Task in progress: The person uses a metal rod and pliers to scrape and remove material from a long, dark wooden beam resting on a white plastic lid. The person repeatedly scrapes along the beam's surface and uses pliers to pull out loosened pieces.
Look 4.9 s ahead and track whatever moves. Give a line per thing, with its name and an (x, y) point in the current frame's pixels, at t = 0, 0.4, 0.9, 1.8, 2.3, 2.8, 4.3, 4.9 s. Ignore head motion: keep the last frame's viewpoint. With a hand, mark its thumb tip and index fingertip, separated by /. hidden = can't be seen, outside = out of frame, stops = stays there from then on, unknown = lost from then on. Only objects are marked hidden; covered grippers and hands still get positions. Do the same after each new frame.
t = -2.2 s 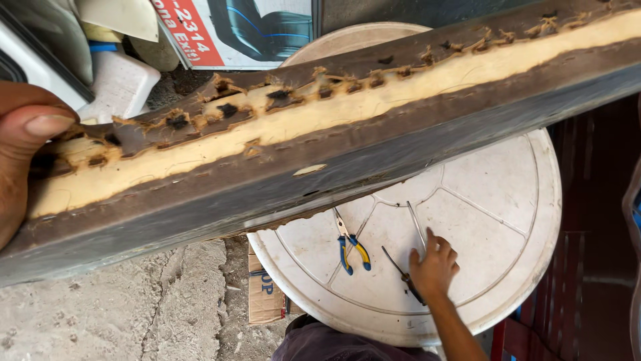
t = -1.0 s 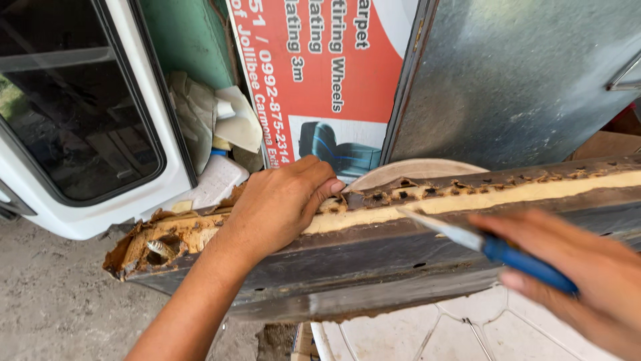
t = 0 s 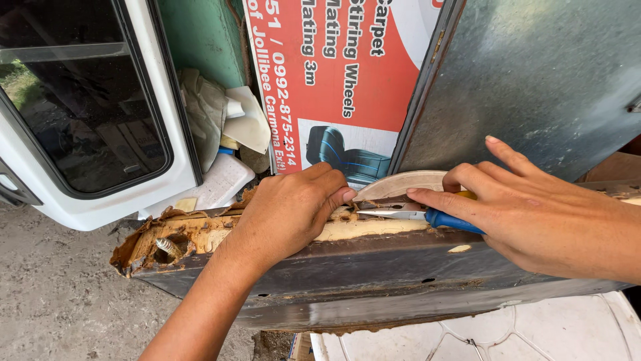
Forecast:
blue and yellow long-nose pliers: (429, 213) (431, 226) (425, 271) (427, 265) (404, 275) (383, 271) (405, 281) (453, 279)
long dark wooden panel with torn upholstery: (411, 261) (411, 266) (416, 256) (389, 251) (402, 265) (408, 268) (417, 263) (410, 264)
left hand: (354, 192)/(336, 195) (352, 192)/(335, 195) (350, 188)/(329, 191) (347, 190)/(328, 190) (346, 190)/(326, 192) (358, 216)/(352, 203) (349, 192)/(344, 189) (361, 197)/(339, 182)
right hand: (490, 221)/(418, 196) (434, 275)/(447, 212) (433, 294)/(420, 275) (437, 290)/(422, 276) (414, 325)/(391, 280) (394, 302)/(371, 262) (441, 321)/(386, 278) (480, 311)/(450, 279)

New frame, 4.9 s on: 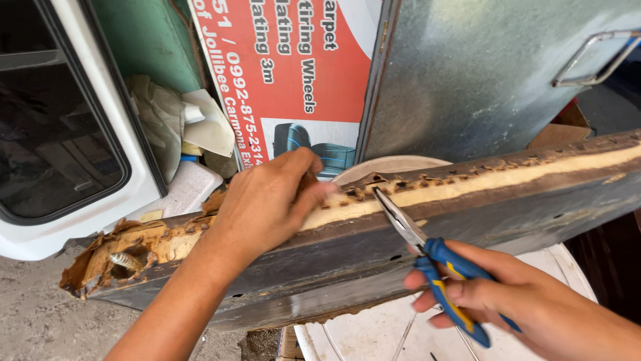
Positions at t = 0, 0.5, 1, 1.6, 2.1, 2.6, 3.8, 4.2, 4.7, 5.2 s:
blue and yellow long-nose pliers: (429, 256) (416, 233) (393, 204) (370, 202) (413, 185) (456, 218) (403, 287) (429, 254) (422, 240) (425, 247)
left hand: (333, 187)/(309, 175) (326, 172)/(306, 179) (325, 174)/(303, 179) (322, 174)/(298, 181) (313, 157)/(299, 161) (331, 197)/(321, 187) (320, 171)/(303, 134) (321, 172)/(304, 135) (323, 174)/(306, 138) (317, 168)/(302, 136)
right hand: (455, 282)/(426, 256) (444, 264)/(408, 197) (451, 216)/(391, 178) (381, 225)/(393, 215) (450, 203)/(440, 197) (488, 221)/(461, 224) (416, 304)/(394, 284) (456, 263)/(421, 268) (437, 234)/(415, 252) (436, 254)/(430, 280)

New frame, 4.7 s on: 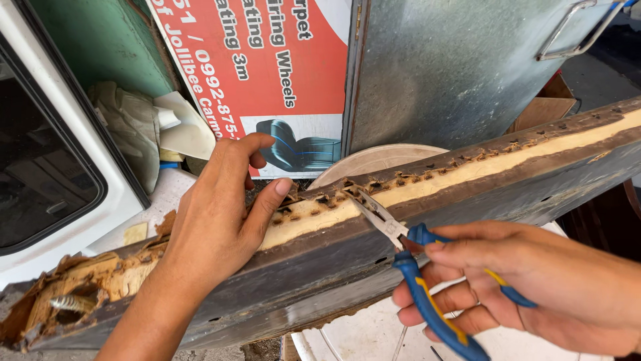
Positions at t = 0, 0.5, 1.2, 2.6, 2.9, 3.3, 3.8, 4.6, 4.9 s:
blue and yellow long-nose pliers: (409, 247) (413, 252) (429, 239) (426, 218) (440, 224) (447, 221) (434, 202) (426, 217) (443, 206)
left hand: (290, 183)/(268, 142) (282, 177)/(263, 141) (229, 213)/(222, 216) (228, 200)/(220, 206) (230, 203)/(221, 212) (232, 208)/(226, 213) (234, 198)/(214, 213) (233, 199)/(216, 214) (233, 199)/(211, 218)
right hand: (423, 241)/(402, 260) (426, 259)/(422, 288) (435, 269)/(442, 261) (460, 240)/(416, 176) (441, 232)/(430, 197) (452, 242)/(431, 193) (510, 223)/(442, 168) (460, 240)/(439, 193) (463, 234)/(451, 196)

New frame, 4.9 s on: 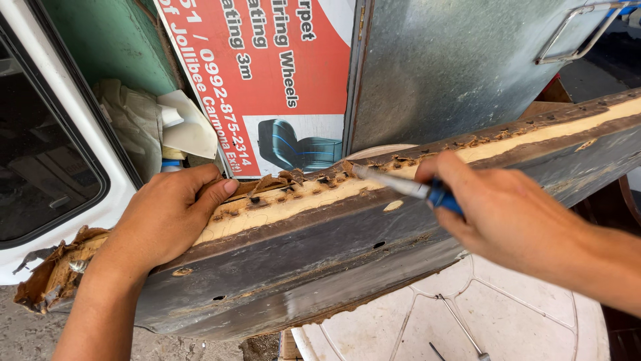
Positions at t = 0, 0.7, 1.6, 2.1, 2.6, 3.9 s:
blue and yellow long-nose pliers: (433, 194) (426, 175) (425, 222) (401, 323) hidden hidden
long dark wooden panel with torn upholstery: (371, 229) (370, 230) (368, 234) (360, 237) (364, 231) (401, 232)
left hand: (239, 181)/(218, 199) (239, 180)/(219, 200) (241, 188)/(231, 206) (238, 188)/(225, 199) (259, 205)/(247, 195) (237, 162)/(224, 170)
right hand: (450, 218)/(440, 185) (480, 179)/(461, 149) (414, 223)/(428, 231) (390, 334)/(386, 320) (367, 321)/(369, 309) (422, 151)/(421, 153)

